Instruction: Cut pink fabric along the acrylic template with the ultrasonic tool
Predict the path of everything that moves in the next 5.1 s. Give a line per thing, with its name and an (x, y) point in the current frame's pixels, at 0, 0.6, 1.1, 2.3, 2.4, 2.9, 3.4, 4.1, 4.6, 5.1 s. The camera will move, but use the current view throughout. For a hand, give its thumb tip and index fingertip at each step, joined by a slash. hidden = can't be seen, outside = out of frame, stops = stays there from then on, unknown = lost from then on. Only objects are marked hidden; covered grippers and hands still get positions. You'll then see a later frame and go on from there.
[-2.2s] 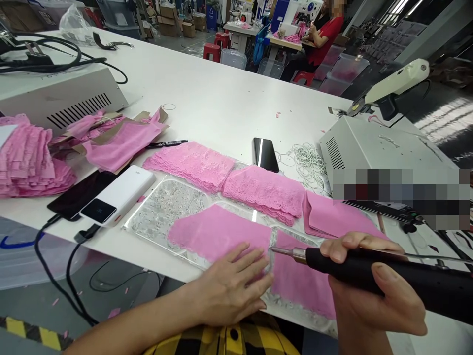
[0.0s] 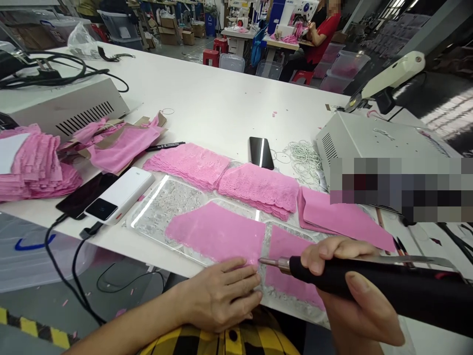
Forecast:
black ultrasonic hand tool: (370, 284) (472, 268) outside (380, 240) (380, 239) (423, 241) outside outside outside outside
left hand: (254, 316)/(260, 297) (291, 273)/(302, 260) (304, 285)/(308, 262) (311, 291)/(309, 262) (311, 291)/(309, 262) (307, 285)/(309, 261) (344, 294)/(347, 272) (354, 306)/(353, 274) (348, 302)/(353, 274) outside/(384, 328)
right hand: (354, 271)/(344, 258) (463, 255)/(445, 237) outside/(466, 241) (357, 227)/(356, 215) (357, 226)/(354, 215) (388, 224)/(385, 215) outside outside outside outside

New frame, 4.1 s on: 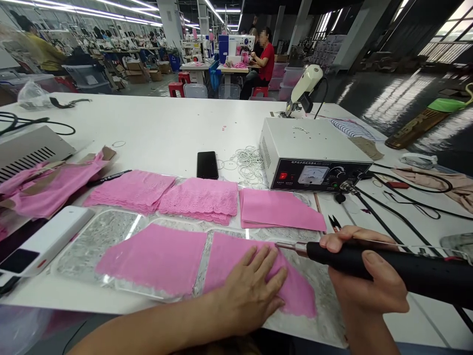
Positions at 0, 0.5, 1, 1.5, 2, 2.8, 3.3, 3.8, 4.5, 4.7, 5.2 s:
black ultrasonic hand tool: (377, 264) (394, 263) outside outside outside outside (469, 353) (431, 320) (417, 311) (410, 306) (387, 288)
left hand: (286, 300)/(286, 267) (284, 298)/(287, 267) outside/(316, 316) outside/(315, 316) outside/(320, 326) outside/(321, 328) outside/(317, 328) outside/(314, 320) outside/(316, 322) stops
right hand: (365, 255)/(357, 240) (369, 249)/(364, 240) outside/(457, 308) outside/(459, 314) outside outside/(472, 339) outside/(468, 325) (430, 309)/(417, 296) (415, 303)/(406, 295) (413, 298)/(401, 288) (382, 278)/(377, 271)

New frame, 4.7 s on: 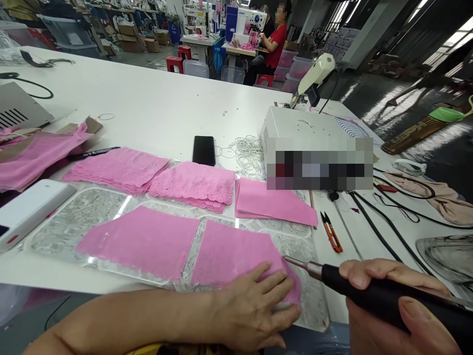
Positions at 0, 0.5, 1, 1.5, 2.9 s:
black ultrasonic hand tool: (395, 301) (374, 283) (350, 271) (316, 248) (277, 239)
left hand: (289, 350)/(299, 308) (291, 350)/(300, 308) (255, 303)/(261, 266) (205, 266)/(213, 242) (193, 295)/(204, 266)
right hand: (399, 293)/(388, 284) (371, 273)/(367, 267) (357, 267)/(352, 253) (309, 239)/(310, 228) (278, 232)/(278, 226)

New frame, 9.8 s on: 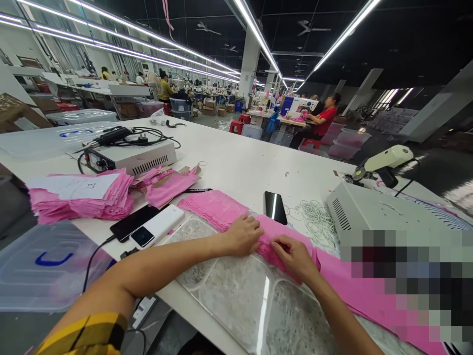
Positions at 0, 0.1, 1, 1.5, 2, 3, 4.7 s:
pink lace piece: (275, 235) (273, 233) (254, 264) (243, 292) stops
pink lace piece: hidden hidden hidden (270, 235) (272, 233) (281, 229) (342, 347)
left hand: (259, 245)/(256, 237) (253, 235)/(252, 235) (211, 246)/(224, 248) (239, 242)/(241, 242) (249, 238)/(248, 234) (290, 244)/(279, 243) (207, 265)/(210, 270)
right hand: (272, 241)/(273, 251) (273, 242)/(272, 248) (286, 304)/(268, 293) (254, 246)/(256, 245) (257, 242)/(257, 246) (287, 223)/(286, 220) (291, 341)/(284, 331)

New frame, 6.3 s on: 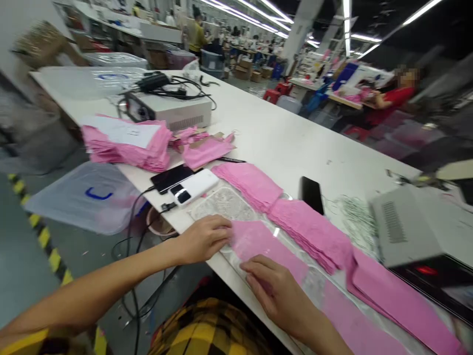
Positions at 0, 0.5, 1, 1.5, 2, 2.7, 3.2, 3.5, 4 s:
pink lace piece: (266, 250) (275, 266) stops
plain pink fabric piece: (399, 301) (399, 301) (420, 301) (426, 303) (431, 307) outside outside outside outside
left hand: (230, 239)/(235, 238) (295, 254)/(289, 258) (366, 283)/(365, 272) (377, 282)/(371, 271) (384, 283)/(374, 277) (339, 335)/(335, 342) (339, 340)/(334, 342) (330, 340)/(325, 337) (329, 341)/(321, 335)
right hand: (251, 276)/(237, 272) (394, 294)/(381, 286) (395, 295)/(382, 287) (394, 295)/(387, 284) (402, 302)/(393, 290) outside outside outside outside

